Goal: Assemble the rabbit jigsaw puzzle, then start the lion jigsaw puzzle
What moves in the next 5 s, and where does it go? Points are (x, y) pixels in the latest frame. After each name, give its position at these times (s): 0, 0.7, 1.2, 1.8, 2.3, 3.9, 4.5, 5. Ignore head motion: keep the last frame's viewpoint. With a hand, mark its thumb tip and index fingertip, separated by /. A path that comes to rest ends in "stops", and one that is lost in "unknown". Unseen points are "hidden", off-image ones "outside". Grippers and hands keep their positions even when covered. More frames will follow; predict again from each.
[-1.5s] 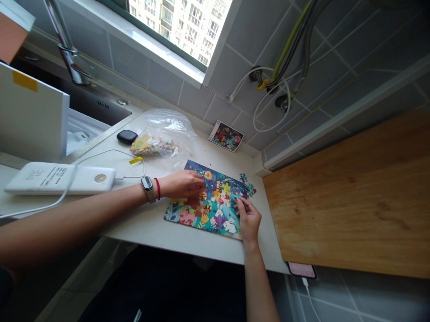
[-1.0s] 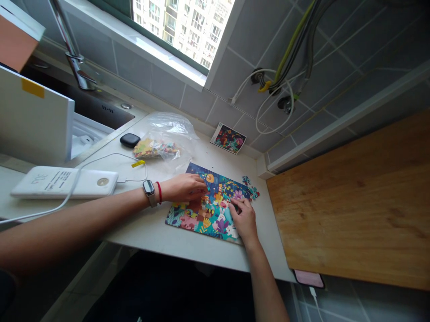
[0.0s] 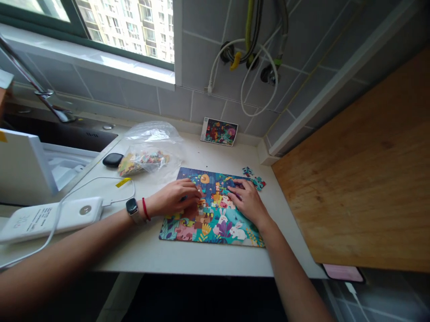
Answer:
blue leaf-pattern puzzle piece: (247, 172) (247, 172) (247, 172) (247, 172) hidden (248, 176) (180, 232) (181, 232)
left hand: (199, 199)/(202, 201) (226, 212)/(233, 194) (230, 211)/(233, 194) (243, 176)/(246, 171) unknown
right hand: (229, 193)/(226, 188) (229, 196)/(228, 186) (253, 185)/(245, 180) (279, 182)/(273, 177) (277, 181)/(271, 176) unknown

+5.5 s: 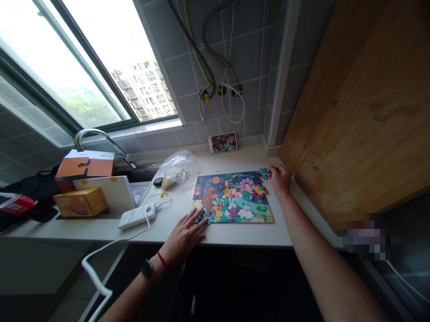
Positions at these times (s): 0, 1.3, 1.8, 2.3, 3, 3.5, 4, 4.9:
orange animal puzzle piece: (259, 190) (259, 190) (259, 190) (259, 190) (259, 190) (259, 190) (259, 191) (238, 197)
left hand: (201, 233)/(208, 219) (206, 233)/(210, 219) (208, 236)/(211, 219) (206, 236)/(208, 215) (191, 241)/(195, 221) (192, 193)/(196, 199) (262, 209)/(266, 197) (234, 210)/(242, 202)

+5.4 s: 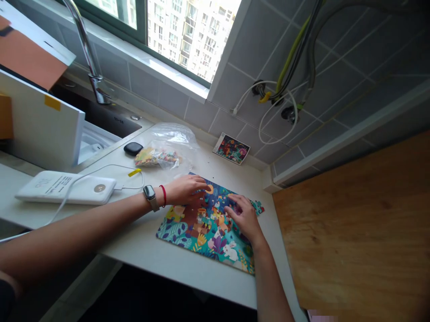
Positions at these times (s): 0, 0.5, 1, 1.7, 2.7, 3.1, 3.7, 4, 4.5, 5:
dark blue puzzle piece: (229, 204) (228, 204) (235, 201) (219, 206) (205, 218) (206, 217) hidden hidden hidden hidden
left hand: (205, 194)/(210, 193) (208, 203)/(212, 202) (209, 199)/(213, 200) (213, 210)/(215, 204) (209, 212)/(208, 214) (205, 225)/(208, 214) (200, 231)/(216, 208) (200, 228)/(215, 207) (200, 218)/(213, 208) (202, 222)/(210, 211)
right hand: (227, 207)/(226, 197) (226, 207)/(224, 195) (239, 197)/(241, 198) (226, 208)/(228, 213) (208, 231)/(205, 226) (209, 229)/(205, 227) (209, 231)/(203, 224) (208, 229)/(206, 222) (211, 228)/(215, 229) (210, 228)/(215, 230)

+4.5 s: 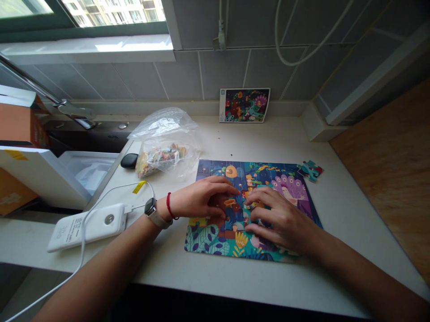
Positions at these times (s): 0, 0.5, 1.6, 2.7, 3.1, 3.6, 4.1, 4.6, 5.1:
left hand: (228, 216)/(241, 197) (232, 221)/(239, 203) (230, 181)/(217, 182) (220, 172)/(223, 175) stops
right hand: (247, 224)/(253, 223) (247, 223)/(255, 224) (286, 172)/(273, 171) (269, 219)/(255, 200) (263, 218)/(255, 199) (240, 213)/(235, 211) (253, 221)/(241, 218) (244, 223)/(233, 222) (244, 237)/(228, 229)

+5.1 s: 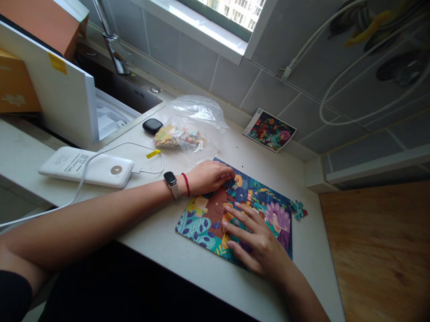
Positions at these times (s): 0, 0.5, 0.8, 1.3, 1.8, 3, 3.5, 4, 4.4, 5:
red and teal puzzle piece: (302, 212) (302, 212) (302, 212) (302, 212) (302, 212) (319, 209) (240, 200) (234, 199) (233, 196) hidden
teal puzzle piece: (298, 208) (298, 208) (298, 208) (298, 208) (298, 208) (310, 205) (246, 209) (271, 233) (260, 236) (263, 224)
left hand: (229, 177)/(233, 180) (237, 183)/(243, 183) (240, 195)/(245, 199) (240, 182)/(244, 188) (234, 162)/(237, 166) (235, 171)/(236, 174) (244, 210)/(253, 192) (236, 199)/(241, 199) (234, 195)/(239, 197) (235, 215)/(241, 212)
right hand: (232, 241)/(222, 228) (259, 214)/(252, 207) (252, 219)/(253, 203) (247, 224)/(249, 216) (258, 230)/(257, 243) (301, 203)/(308, 201) (253, 212)/(245, 195) (256, 243)/(256, 222) (247, 252)/(249, 227) (249, 224)/(246, 210)

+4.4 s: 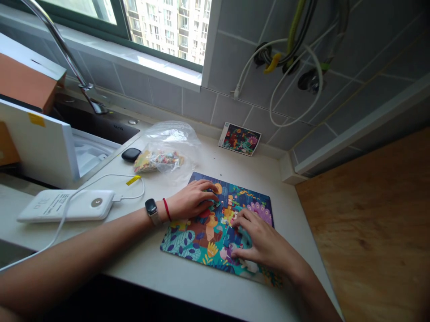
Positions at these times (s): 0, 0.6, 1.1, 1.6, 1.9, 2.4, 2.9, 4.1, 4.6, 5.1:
teal puzzle piece: (243, 237) (245, 226) (243, 226) (244, 226) (244, 226) (250, 241) stops
left hand: (213, 204)/(219, 204) (217, 222)/(222, 219) (218, 229)/(221, 223) (217, 225)/(223, 222) (217, 225)/(224, 222) (215, 213)/(224, 194) (213, 208)/(224, 196) (214, 206)/(218, 192) (220, 211)/(225, 206) (220, 207)/(225, 203)
right hand: (233, 256)/(232, 231) (232, 229)/(227, 216) (230, 226)/(225, 216) (230, 225)/(226, 216) (229, 224)/(227, 215) (249, 204)/(244, 202) (243, 207)/(237, 206) (241, 209)/(235, 208) (241, 215)/(236, 218) (246, 211)/(239, 219)

